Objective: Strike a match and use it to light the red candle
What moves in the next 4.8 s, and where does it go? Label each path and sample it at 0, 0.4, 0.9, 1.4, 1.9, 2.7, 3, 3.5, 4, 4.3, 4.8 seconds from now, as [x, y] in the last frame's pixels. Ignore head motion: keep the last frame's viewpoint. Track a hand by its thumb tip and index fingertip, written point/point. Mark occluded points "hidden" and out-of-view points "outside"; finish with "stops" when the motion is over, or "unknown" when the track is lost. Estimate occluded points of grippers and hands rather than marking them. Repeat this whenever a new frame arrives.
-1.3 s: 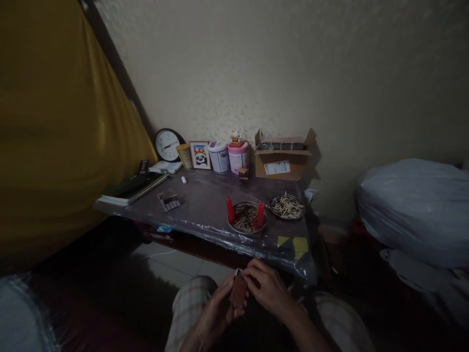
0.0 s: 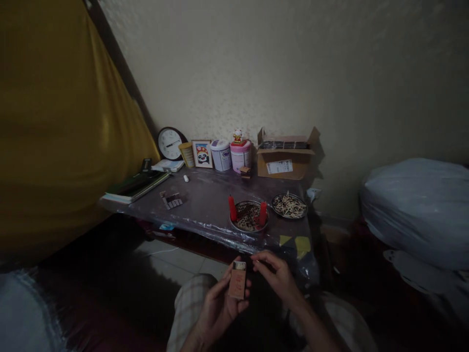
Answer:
small brown matchbox: [238, 281] [242, 284] [244, 282] [239, 276] [238, 277] [234, 275] [237, 273] [228, 249] [236, 248] [246, 252] [245, 250]
wooden matchstick: [254, 258] [261, 258] [259, 258] hidden hidden hidden hidden [249, 240] [246, 242] [255, 247] [254, 247]
left hand: [233, 275]/[237, 262] [236, 276]/[239, 261] [237, 276]/[240, 261] [233, 272]/[237, 256] [231, 269]/[236, 257] [234, 281]/[237, 265] [232, 278]/[237, 264] [223, 251]/[228, 245] [234, 251]/[234, 244] [241, 256]/[243, 248] [240, 252]/[242, 246]
right hand: [256, 262]/[252, 260] [258, 259]/[256, 259] [259, 256]/[256, 257] [250, 277]/[249, 258] [245, 295]/[241, 262] [240, 285]/[237, 267] [247, 280]/[246, 261] [255, 243]/[253, 247] [256, 248]/[249, 245] [263, 254]/[259, 254] [264, 252]/[258, 250]

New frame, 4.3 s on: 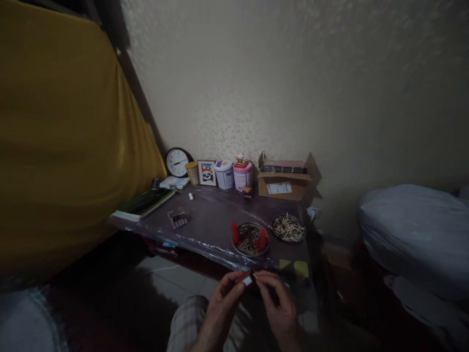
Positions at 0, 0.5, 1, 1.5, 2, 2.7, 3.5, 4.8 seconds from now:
small brown matchbox: [245, 280] [244, 277] [245, 273] [249, 273] [243, 277] [237, 282] [234, 284] [234, 284]
wooden matchstick: [254, 275] [252, 275] [253, 273] [272, 254] [281, 248] [276, 241] [269, 232] [267, 231]
left hand: [241, 284]/[243, 275] [240, 280]/[242, 273] [239, 275]/[241, 269] [243, 273]/[246, 269] [239, 280]/[242, 276] [235, 283]/[236, 278] [230, 283]/[232, 280] [230, 284]/[231, 280]
right hand: [261, 282]/[257, 282] [261, 280]/[256, 279] [266, 282]/[259, 278] [282, 260]/[277, 261] [288, 253]/[284, 256] [283, 246]/[281, 246] [275, 235]/[273, 236] [272, 234]/[270, 235]

